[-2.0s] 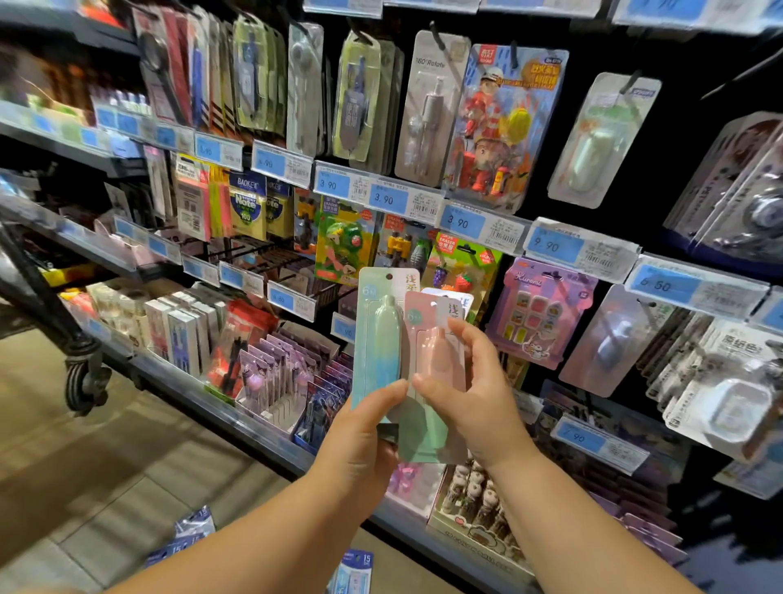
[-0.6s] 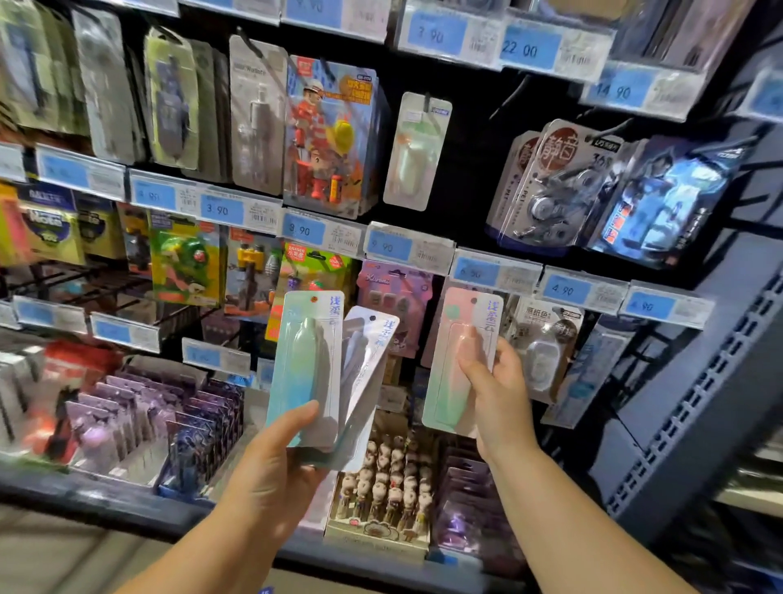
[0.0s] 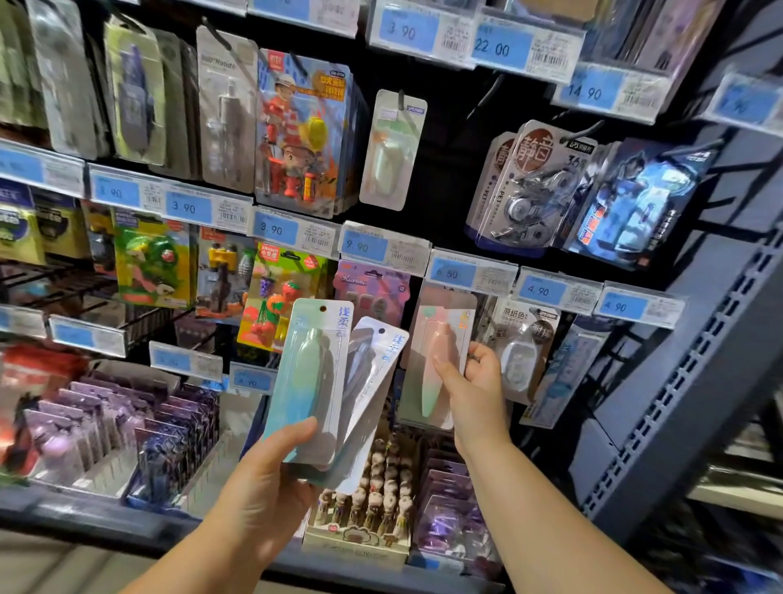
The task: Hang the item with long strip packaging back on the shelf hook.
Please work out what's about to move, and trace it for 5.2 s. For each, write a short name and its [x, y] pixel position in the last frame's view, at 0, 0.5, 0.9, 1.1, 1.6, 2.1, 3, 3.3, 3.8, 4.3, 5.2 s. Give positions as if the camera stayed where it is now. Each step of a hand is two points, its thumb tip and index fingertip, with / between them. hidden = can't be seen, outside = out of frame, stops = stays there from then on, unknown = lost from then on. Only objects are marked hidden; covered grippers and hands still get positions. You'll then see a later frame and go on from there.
pink-green correction tape pack: [436, 365] [437, 355] [434, 331] [427, 309] [427, 309] [427, 309] hidden hidden hidden hidden hidden
lavender-pink correction tape pack: [365, 371] [368, 370] [366, 368] [361, 371] [385, 372] [436, 369] [434, 345] [434, 332] [434, 332] hidden hidden
green-blue correction tape pack: hidden hidden [334, 459] [318, 466] [319, 448] [362, 412] [365, 408] [353, 409] [348, 413] [415, 373] [430, 345]
left hand: [322, 426]/[334, 404] [327, 429]/[341, 405] [332, 426]/[337, 402] [327, 426]/[332, 399] [309, 406]/[324, 393] [317, 418]/[333, 402] [317, 417]/[335, 401] [317, 411]/[335, 399] [319, 412]/[341, 397] stops
right hand: [435, 355]/[456, 342] [439, 337]/[460, 334] [426, 348]/[451, 351] [376, 359]/[388, 392] [402, 365]/[392, 352] [456, 350]/[442, 350] [454, 338]/[457, 347] [408, 350]/[408, 361] [359, 395]/[361, 373] [425, 364]/[425, 335] [440, 337]/[461, 332]

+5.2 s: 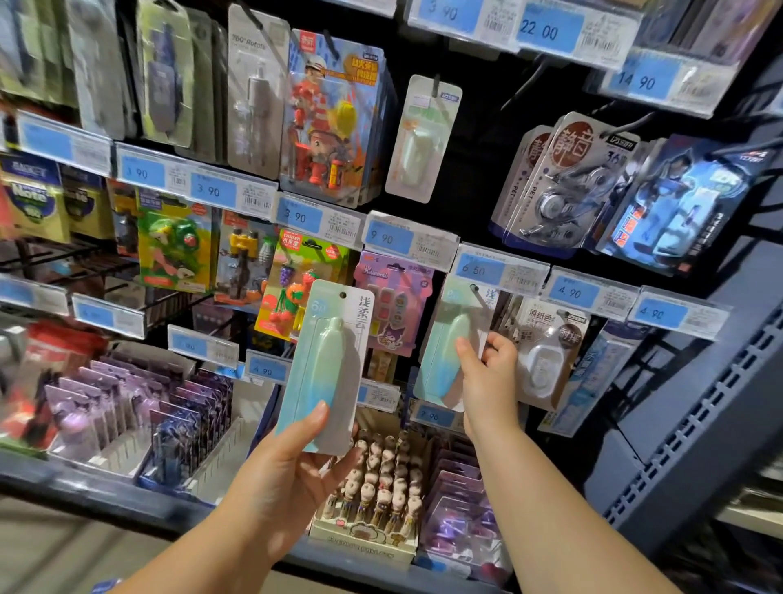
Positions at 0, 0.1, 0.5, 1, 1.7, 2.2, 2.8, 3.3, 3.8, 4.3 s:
green-blue correction tape pack: [327, 365] [331, 366] [346, 371] [424, 365] [455, 356] [456, 333] hidden hidden hidden hidden
left hand: [334, 413]/[349, 399] [339, 413]/[352, 401] [348, 419]/[360, 407] [395, 406]/[400, 412] [429, 375]/[431, 392] [412, 368]/[404, 373] outside outside outside outside
right hand: [461, 336]/[482, 332] [463, 332]/[480, 334] [377, 361]/[376, 356] [424, 366]/[425, 345] [458, 351]/[463, 326] [454, 343]/[481, 348] [185, 564]/[198, 555] outside outside outside

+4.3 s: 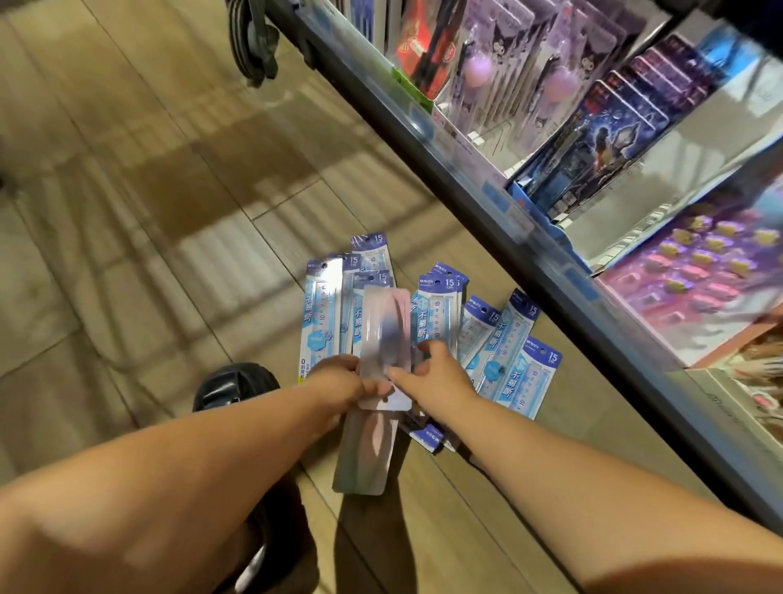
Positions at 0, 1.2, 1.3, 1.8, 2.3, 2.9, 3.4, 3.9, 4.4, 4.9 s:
pink-green correction tape pack: [368, 443] outside outside outside outside outside hidden hidden hidden hidden

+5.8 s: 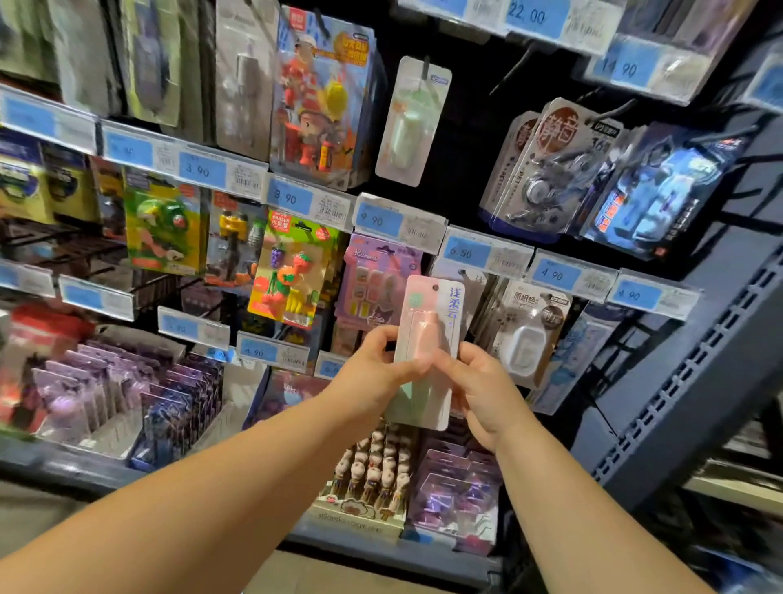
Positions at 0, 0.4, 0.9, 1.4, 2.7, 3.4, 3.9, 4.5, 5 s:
pink-green correction tape pack: [426, 350] [450, 334] [448, 324] [449, 319] hidden hidden hidden hidden hidden
left hand: [430, 360]/[417, 338] [451, 334]/[432, 315] [449, 323]/[426, 303] [393, 330]/[390, 331] outside outside outside outside outside
right hand: [430, 350]/[423, 343] [453, 332]/[450, 325] [453, 322]/[462, 318] [456, 321]/[481, 325] outside outside outside outside outside

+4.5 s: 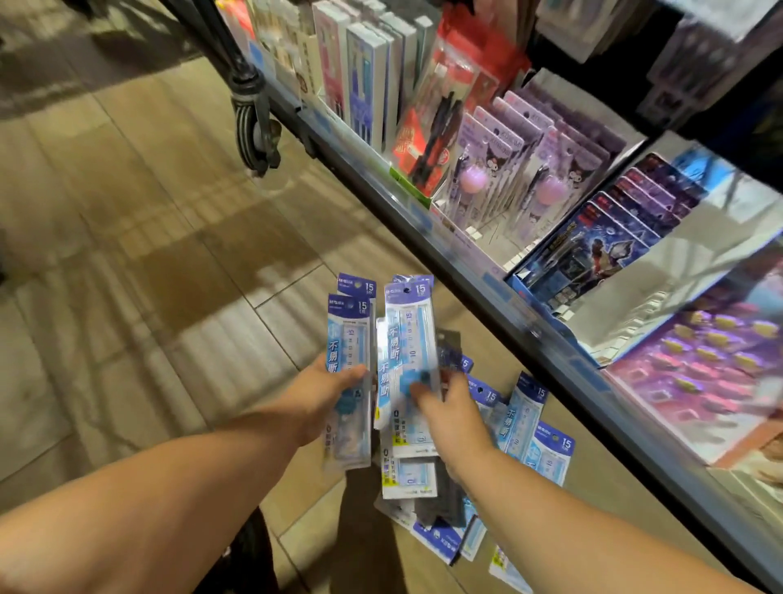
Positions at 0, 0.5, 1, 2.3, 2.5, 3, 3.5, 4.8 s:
bunch of blue ruler packs: [382, 382] [457, 207] hidden hidden hidden hidden hidden hidden
left hand: [367, 371]/[365, 366] [443, 154]/[513, 196] unknown
right hand: [408, 381]/[423, 374] [475, 214]/[490, 135] unknown

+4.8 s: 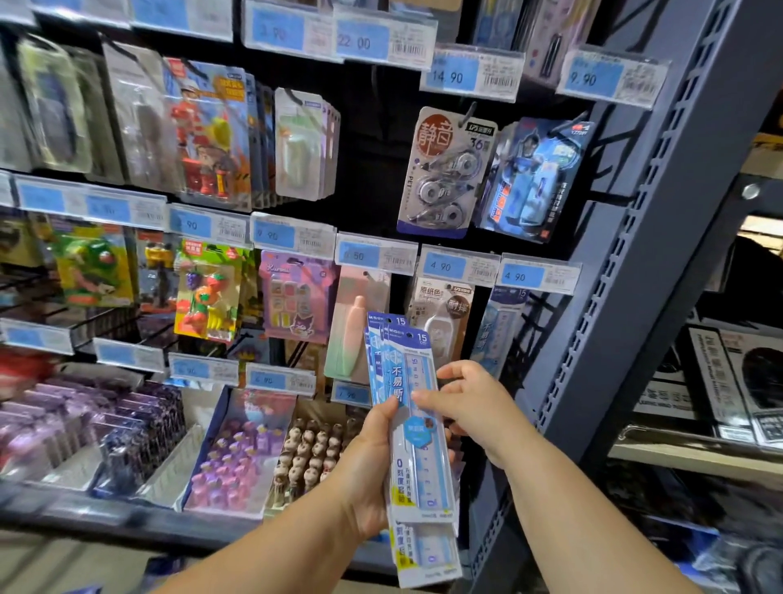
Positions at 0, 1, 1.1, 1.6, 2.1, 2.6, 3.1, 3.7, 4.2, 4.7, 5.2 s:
bunch of blue ruler packs: [406, 441] [407, 437] [411, 436] [410, 429] [415, 426] [406, 436] [413, 431] [425, 431] [419, 428] [414, 422] [419, 439]
blue ruler pack: [422, 426] [510, 379] [512, 376] [511, 365] [503, 339] [503, 339] [503, 339] [503, 339] hidden hidden hidden
blue ruler pack: hidden hidden hidden hidden hidden [430, 430] [449, 428] [502, 393] [518, 373] [501, 337] [501, 337]
left hand: [401, 394]/[445, 410] [413, 412]/[435, 417] [412, 405]/[437, 416] [390, 383]/[432, 411] [399, 381]/[439, 399] [405, 402]/[443, 414] [418, 397]/[458, 405] [431, 398]/[455, 409] [417, 391]/[446, 404] [399, 378]/[442, 393] [414, 394]/[443, 397]
right hand: [408, 391]/[432, 376] [515, 359]/[517, 355] [516, 355]/[518, 351] [519, 348]/[525, 337] [527, 360]/[524, 334] [418, 380]/[434, 367] [427, 381]/[431, 383] [490, 372]/[479, 356] [518, 355]/[513, 337] [502, 338]/[524, 328] [422, 386]/[427, 373]

